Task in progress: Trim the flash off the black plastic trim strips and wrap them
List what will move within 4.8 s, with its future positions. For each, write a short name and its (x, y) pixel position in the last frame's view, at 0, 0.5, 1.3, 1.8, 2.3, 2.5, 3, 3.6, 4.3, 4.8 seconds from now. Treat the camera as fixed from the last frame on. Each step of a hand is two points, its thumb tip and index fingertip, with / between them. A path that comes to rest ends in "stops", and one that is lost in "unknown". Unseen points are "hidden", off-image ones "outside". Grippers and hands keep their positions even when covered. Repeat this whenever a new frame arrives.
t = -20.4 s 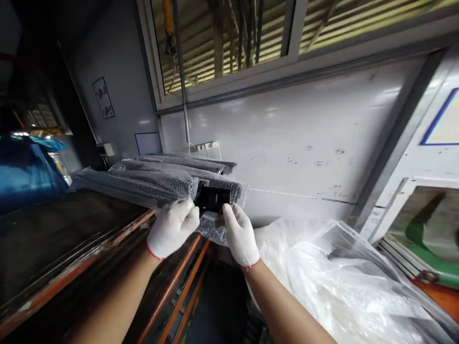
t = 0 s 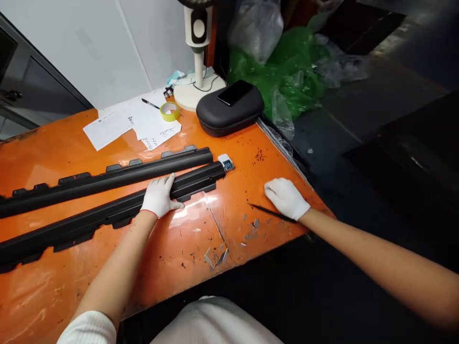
long black plastic trim strip: (115, 212) (75, 263) (105, 233) (86, 246) (85, 288) (99, 312) (105, 316) (103, 316) (106, 311) (108, 308)
thin black trimming knife: (273, 212) (273, 212) (262, 213) (265, 210) (266, 308) outside outside outside outside outside
left hand: (181, 205)/(175, 175) (176, 263)/(168, 233) (174, 242)/(166, 218) (178, 245)/(169, 219) (182, 301)/(186, 256) outside/(191, 336) outside outside outside outside/(197, 333)
right hand: (263, 190)/(264, 195) (266, 232)/(265, 219) (254, 218)/(255, 211) (266, 221)/(266, 215) (277, 316)/(267, 310) outside outside outside outside outside

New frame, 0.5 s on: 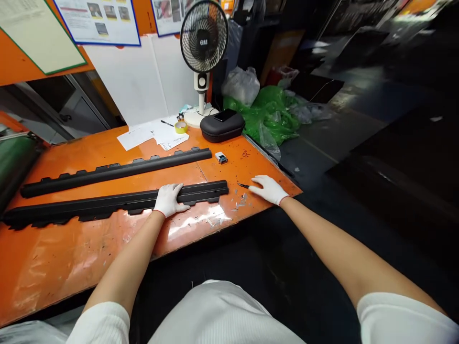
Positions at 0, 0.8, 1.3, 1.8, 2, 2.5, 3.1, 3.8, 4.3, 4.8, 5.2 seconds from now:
long black plastic trim strip: (118, 204) (135, 196) (125, 198) (129, 211) (141, 220) (144, 224) (143, 223) (145, 219) stops
thin black trimming knife: (250, 188) (250, 184) (251, 178) (254, 228) (265, 247) (266, 241) (272, 239) (280, 237) (287, 228) (284, 232) (282, 235)
left hand: (189, 207)/(183, 186) (187, 196)/(181, 182) (190, 197)/(184, 180) (195, 219)/(198, 189) (196, 239)/(203, 206) (197, 238)/(205, 209) (195, 242)/(206, 207) (196, 235)/(210, 203) (200, 231)/(207, 204) (197, 236)/(210, 204) (200, 236)/(211, 204)
right hand: (251, 187)/(251, 181) (243, 182)/(245, 181) (250, 178)/(251, 178) (258, 219)/(253, 221) (275, 238)/(261, 238) (278, 238)/(263, 241) (284, 238)/(266, 247) (278, 235)/(270, 230) (280, 220)/(276, 228) (280, 225)/(269, 237) (281, 226)/(274, 240)

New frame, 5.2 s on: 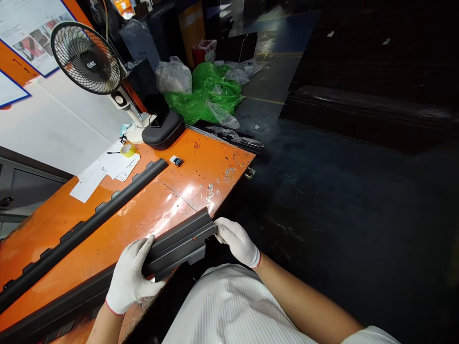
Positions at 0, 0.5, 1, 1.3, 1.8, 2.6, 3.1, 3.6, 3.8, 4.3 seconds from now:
long black plastic trim strip: (111, 281) (114, 279) (116, 279) (115, 283) (114, 290) (114, 289) (115, 283) (116, 284) (116, 282) (117, 290)
thin black trimming knife: (231, 223) (229, 229) (230, 230) (245, 220) hidden hidden hidden (234, 210) (229, 222) (228, 219)
left hand: (161, 269)/(154, 235) (162, 266)/(156, 235) (168, 263)/(159, 237) (167, 269)/(160, 239) (161, 277)/(161, 243) (160, 276)/(160, 242) (160, 271)/(160, 238) (165, 266)/(161, 235) (165, 265)/(160, 235) (173, 271)/(169, 237)
right hand: (217, 223)/(219, 238) (219, 229)/(221, 228) (226, 229)/(223, 232) (235, 218)/(235, 221) (222, 227)/(220, 238) (221, 225)/(219, 235) (223, 227)/(225, 240) (225, 210)/(227, 218) (221, 220)/(217, 221) (223, 220)/(221, 220)

